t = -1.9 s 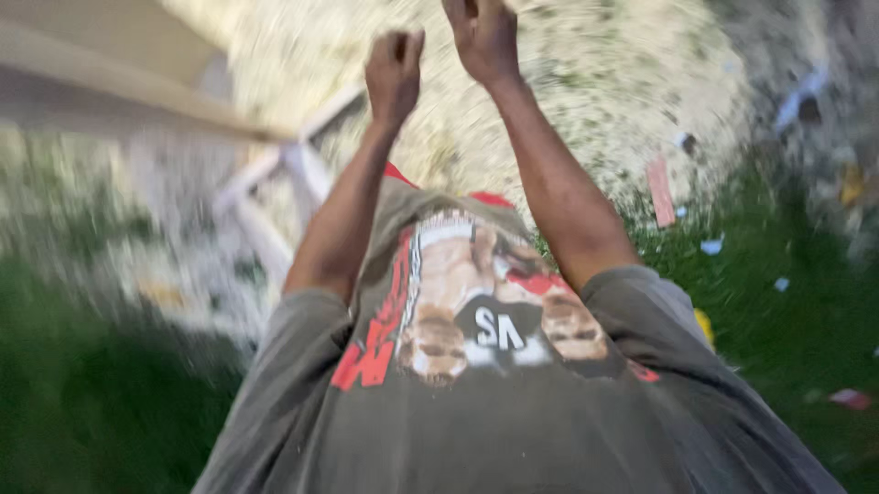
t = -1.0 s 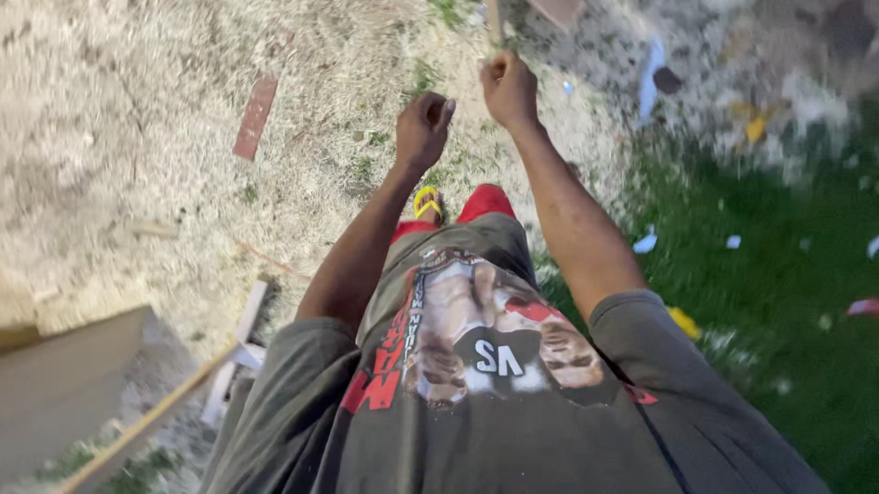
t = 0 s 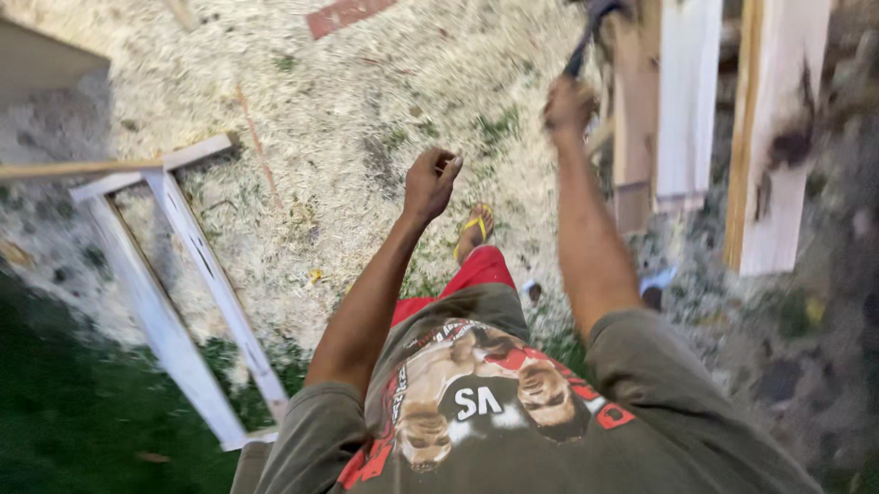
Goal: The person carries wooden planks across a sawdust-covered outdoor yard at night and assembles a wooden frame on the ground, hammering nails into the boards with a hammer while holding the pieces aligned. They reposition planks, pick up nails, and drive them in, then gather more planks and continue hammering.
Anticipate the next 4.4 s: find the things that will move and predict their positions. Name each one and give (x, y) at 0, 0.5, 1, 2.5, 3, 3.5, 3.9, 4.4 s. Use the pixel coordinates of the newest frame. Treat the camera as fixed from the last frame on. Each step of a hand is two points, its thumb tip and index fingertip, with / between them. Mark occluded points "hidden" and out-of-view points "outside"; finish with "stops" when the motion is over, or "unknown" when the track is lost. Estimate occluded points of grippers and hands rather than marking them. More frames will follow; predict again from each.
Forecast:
black claw hammer: (581, 52) (147, 251) (149, 251) (177, 170) (180, 168) (183, 166) (178, 164) (183, 158)
left hand: (467, 148)/(457, 146) (140, 279)/(151, 280) (63, 284)/(70, 282) unknown
right hand: (550, 56)/(551, 74) (152, 269)/(182, 276) (153, 258)/(166, 268) (163, 172)/(170, 173) (181, 173)/(185, 173) (178, 168)/(180, 174) (165, 161)/(171, 168) (168, 160)/(176, 158)

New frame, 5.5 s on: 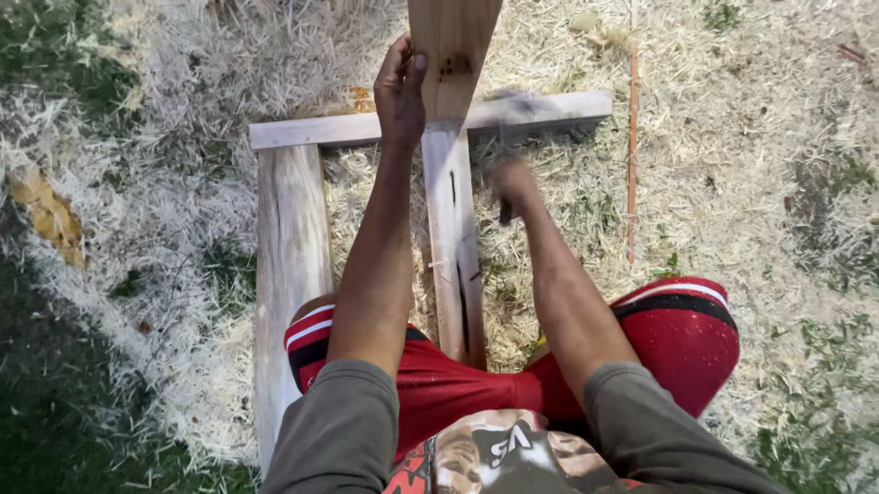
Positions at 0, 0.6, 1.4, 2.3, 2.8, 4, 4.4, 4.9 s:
black claw hammer: (508, 148) (501, 153) (501, 142) outside hidden hidden hidden hidden
right hand: (501, 148)/(509, 144) (479, 164)/(484, 163) (476, 149)/(482, 149) outside unknown

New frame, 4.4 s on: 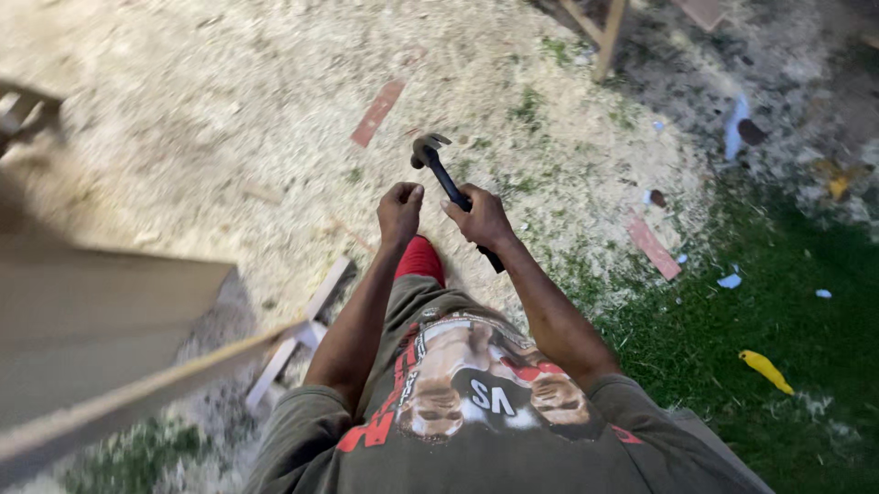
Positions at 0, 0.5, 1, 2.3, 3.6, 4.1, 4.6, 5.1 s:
black claw hammer: (452, 191) (482, 30) outside (361, 332) outside outside (225, 491) (264, 481)
left hand: (420, 183)/(420, 184) outside/(450, 7) outside/(296, 2) (392, 362)/(397, 361) outside outside outside outside
right hand: (443, 202)/(454, 196) (473, 45)/(485, 46) outside (368, 324)/(359, 313) outside/(256, 493) (260, 489)/(250, 480) (235, 483)/(226, 472) (276, 480)/(273, 464)

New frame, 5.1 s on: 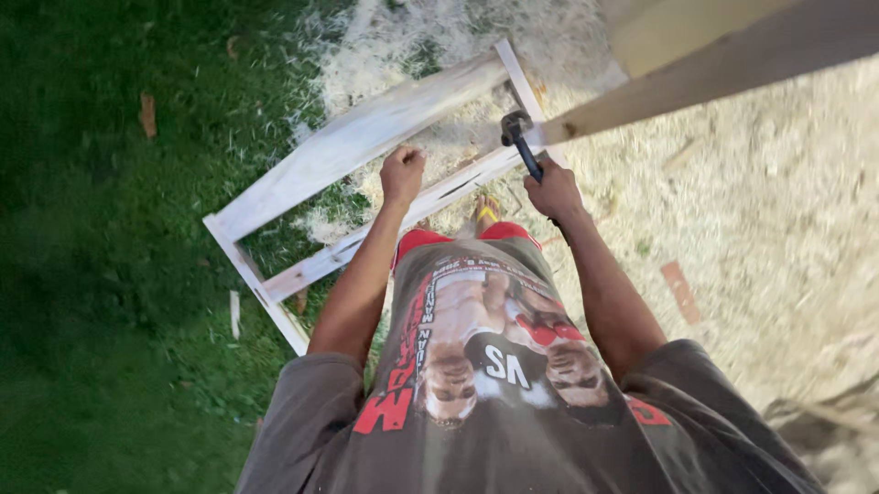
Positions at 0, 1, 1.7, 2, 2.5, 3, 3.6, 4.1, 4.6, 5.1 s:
black claw hammer: (530, 161) (582, 145) (614, 72) (583, 83) (555, 106) (554, 124) (576, 139) (588, 147) (538, 101) (464, 76)
wooden headboard frame with attached long rail: (385, 185) (385, 185) (385, 185) (385, 185) (403, 182) (423, 186) (420, 184) (401, 188) (357, 191) (328, 219)
left hand: (429, 145)/(424, 146) (457, 170)/(452, 171) (447, 152)/(443, 157) (445, 129)/(443, 135) (422, 118)/(430, 129) (412, 110)/(420, 108) (418, 121)/(427, 118) (393, 143)/(400, 137) (331, 167)/(332, 150) (316, 231)/(305, 207)
right hand: (529, 178)/(538, 174) (601, 164)/(601, 155) (630, 82)/(627, 68) (596, 95)/(600, 83) (557, 113)/(565, 106) (555, 132)/(562, 123) (579, 144)/(585, 136) (594, 161)/(598, 151) (546, 110)/(547, 98) (472, 85)/(472, 61)

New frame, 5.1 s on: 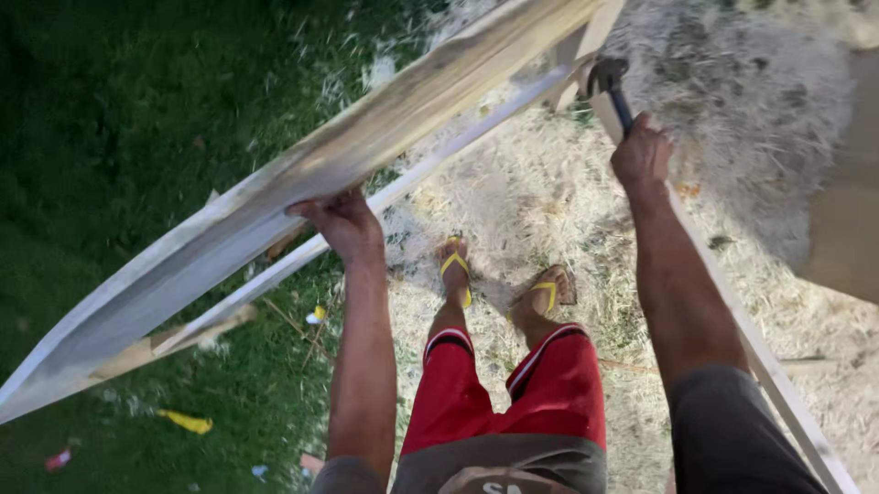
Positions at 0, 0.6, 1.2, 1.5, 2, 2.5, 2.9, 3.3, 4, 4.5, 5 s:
black claw hammer: (622, 110) (628, 113) (653, 252) (670, 324) (744, 380) (845, 276) (858, 146) outside outside outside (574, 6)
wooden headboard frame with attached long rail: (330, 185) (375, 233) (324, 282) (324, 282) (324, 282) (324, 282) (324, 282) (324, 282) (381, 234) (405, 248) (405, 258)
left hand: (278, 210)/(292, 162) (352, 250)/(356, 223) (436, 255)/(466, 230) (523, 321)/(534, 305) (595, 377)/(606, 375) (682, 280)/(690, 280) (642, 200)/(656, 204) (616, 153)/(631, 160) outside (630, 11)/(570, 56) (635, 17)/(580, 62)
right hand: (626, 130)/(648, 96) (621, 128)/(641, 105) (633, 251)/(650, 239) (650, 331)/(663, 317) (709, 385)/(721, 369) (812, 283)/(814, 276) (824, 166)/(841, 154) outside outside outside (597, 2)/outside

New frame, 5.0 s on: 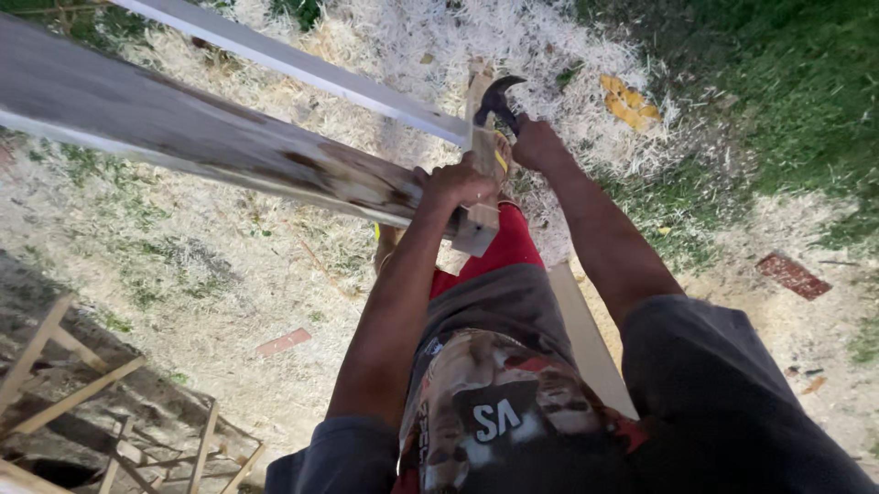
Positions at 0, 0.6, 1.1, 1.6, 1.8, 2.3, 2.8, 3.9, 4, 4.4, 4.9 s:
black claw hammer: (511, 121) (522, 210) (177, 309) (121, 488) outside outside outside outside outside outside outside
wooden headboard frame with attached long rail: (240, 117) (255, 102) (359, 384) (359, 384) (359, 384) (359, 384) (359, 384) hidden hidden hidden hidden
left hand: (498, 188)/(471, 157) (478, 172)/(471, 153) (175, 335)/(169, 325) (156, 481)/(164, 473) (180, 485)/(187, 475) outside outside outside outside outside outside
right hand: (516, 140)/(518, 118) (493, 223)/(491, 213) (169, 324)/(181, 311) (137, 492)/(137, 483) outside/(146, 493) outside outside outside outside outside outside

